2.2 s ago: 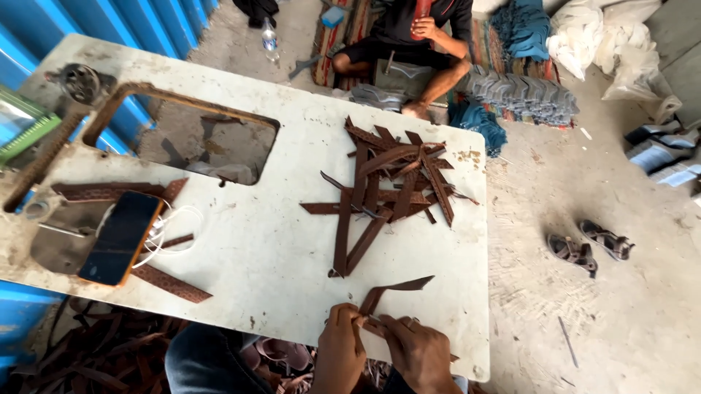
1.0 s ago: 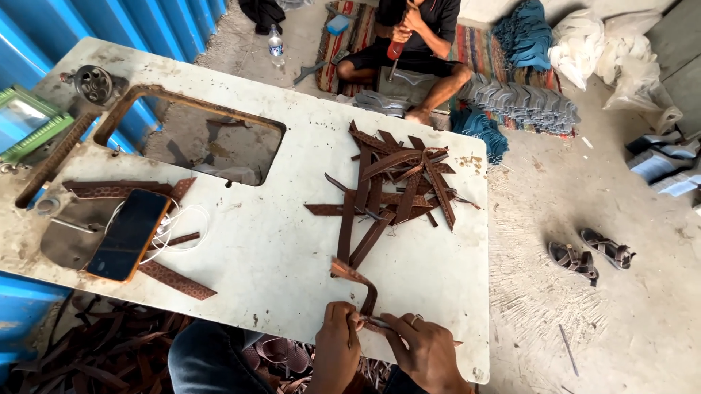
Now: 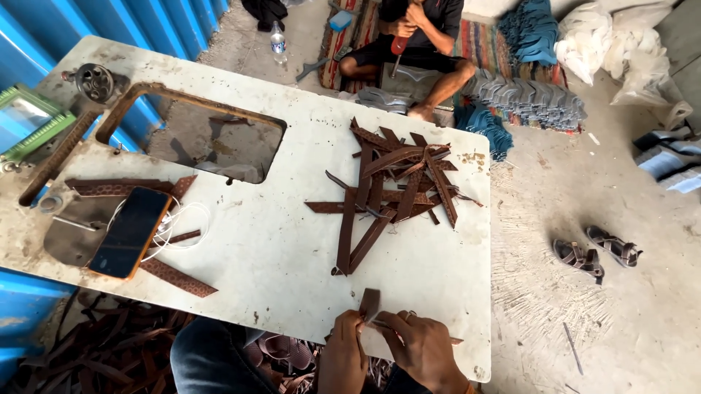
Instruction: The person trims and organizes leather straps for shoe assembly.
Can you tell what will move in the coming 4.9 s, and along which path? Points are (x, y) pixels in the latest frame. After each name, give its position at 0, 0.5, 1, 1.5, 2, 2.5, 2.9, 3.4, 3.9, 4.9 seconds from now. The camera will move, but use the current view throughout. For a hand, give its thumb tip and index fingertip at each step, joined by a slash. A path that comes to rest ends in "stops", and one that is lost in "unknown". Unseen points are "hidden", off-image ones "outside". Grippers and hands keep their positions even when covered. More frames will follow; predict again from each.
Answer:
left hand: (358, 331)/(358, 322) (353, 327)/(354, 322) (344, 316)/(349, 317) (342, 317)/(348, 317) (346, 316)/(348, 318) (362, 317)/(358, 314) (370, 325)/(365, 314) (367, 329)/(362, 312) (354, 314)/(350, 317) (350, 314)/(348, 316)

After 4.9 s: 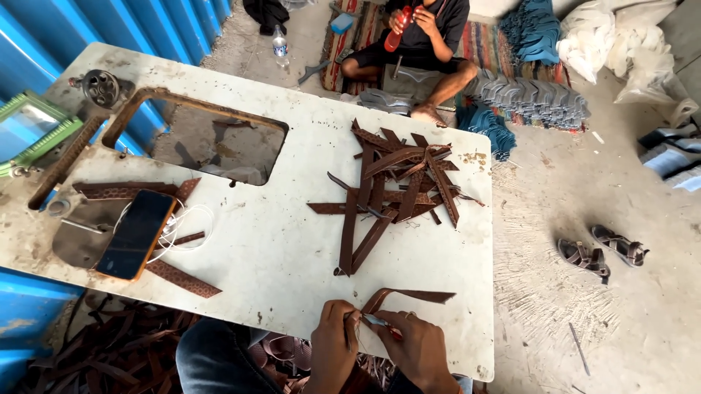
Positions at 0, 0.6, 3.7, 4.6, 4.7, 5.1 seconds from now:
brown V-shaped leather strap: (348, 232) (348, 232) (392, 344) (385, 294) stops
red-handled thread snips: (382, 324) (384, 326) hidden (427, 340) (425, 335) (414, 304)
left hand: (353, 314)/(351, 316) (298, 328)/(296, 322) (361, 325)/(363, 315) (358, 275)/(346, 257) (366, 291)/(360, 276) (379, 319)/(378, 306)

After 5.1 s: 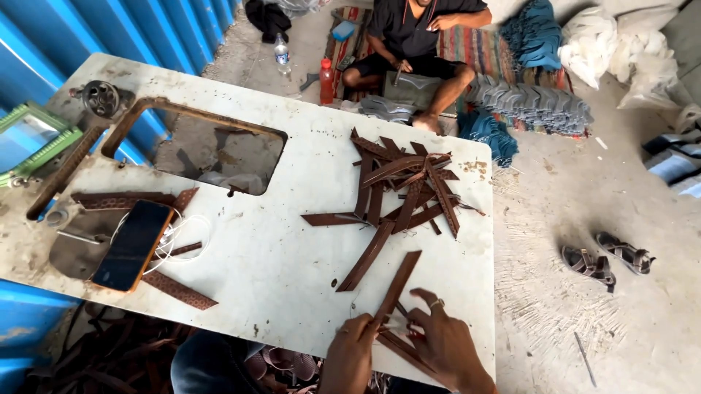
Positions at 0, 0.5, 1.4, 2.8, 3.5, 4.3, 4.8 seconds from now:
red-handled thread snips: (411, 323) (405, 329) (415, 355) (403, 339) (405, 343) (397, 339) (395, 334)
left hand: (374, 337)/(374, 323) (383, 348)/(381, 329) (391, 329)/(384, 331) (383, 321)/(379, 327) (379, 325)/(376, 329) (372, 322)/(370, 327) (367, 314)/(371, 324)
right hand: (412, 335)/(409, 316) (391, 333)/(394, 335) (408, 352)/(417, 331) (404, 346)/(405, 330) (405, 345)/(404, 331) (400, 345)/(399, 328) (401, 341)/(398, 328)

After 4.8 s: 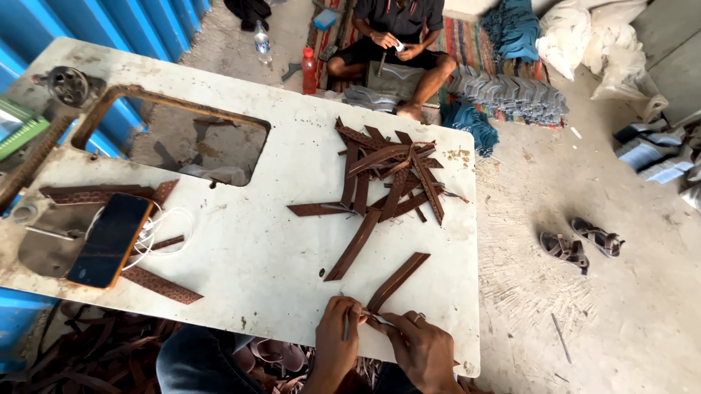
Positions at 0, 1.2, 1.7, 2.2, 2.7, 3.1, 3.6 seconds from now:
red-handled thread snips: (383, 321) (376, 323) (368, 316) stops
left hand: (355, 303)/(360, 313) (355, 317)/(353, 311) (348, 310)/(347, 307) (350, 315)/(348, 311) (346, 310)/(347, 312) (352, 317)/(348, 312) (344, 308)/(347, 313)
right hand: (389, 328)/(386, 315) (379, 328)/(378, 314) (374, 323)/(372, 311) (372, 321)/(372, 309) (378, 322)/(377, 310) (373, 321)/(374, 313) (371, 321)/(373, 312)

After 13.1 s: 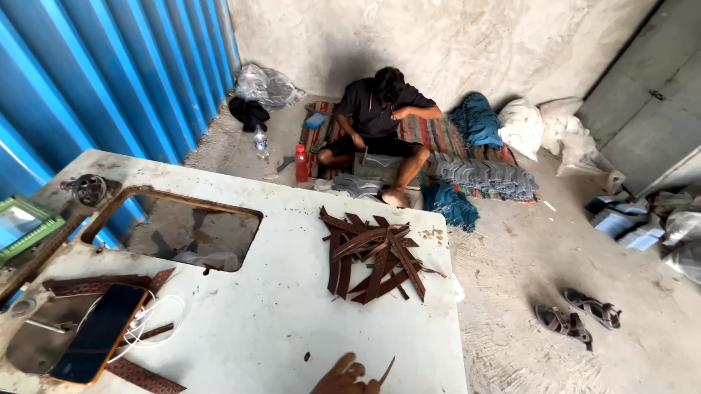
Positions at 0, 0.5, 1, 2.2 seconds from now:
brown V-shaped leather strap: (378, 383) (376, 358) (350, 380) (359, 374)
left hand: outside/(371, 386) outside/(374, 392) outside (350, 380)/(350, 383)

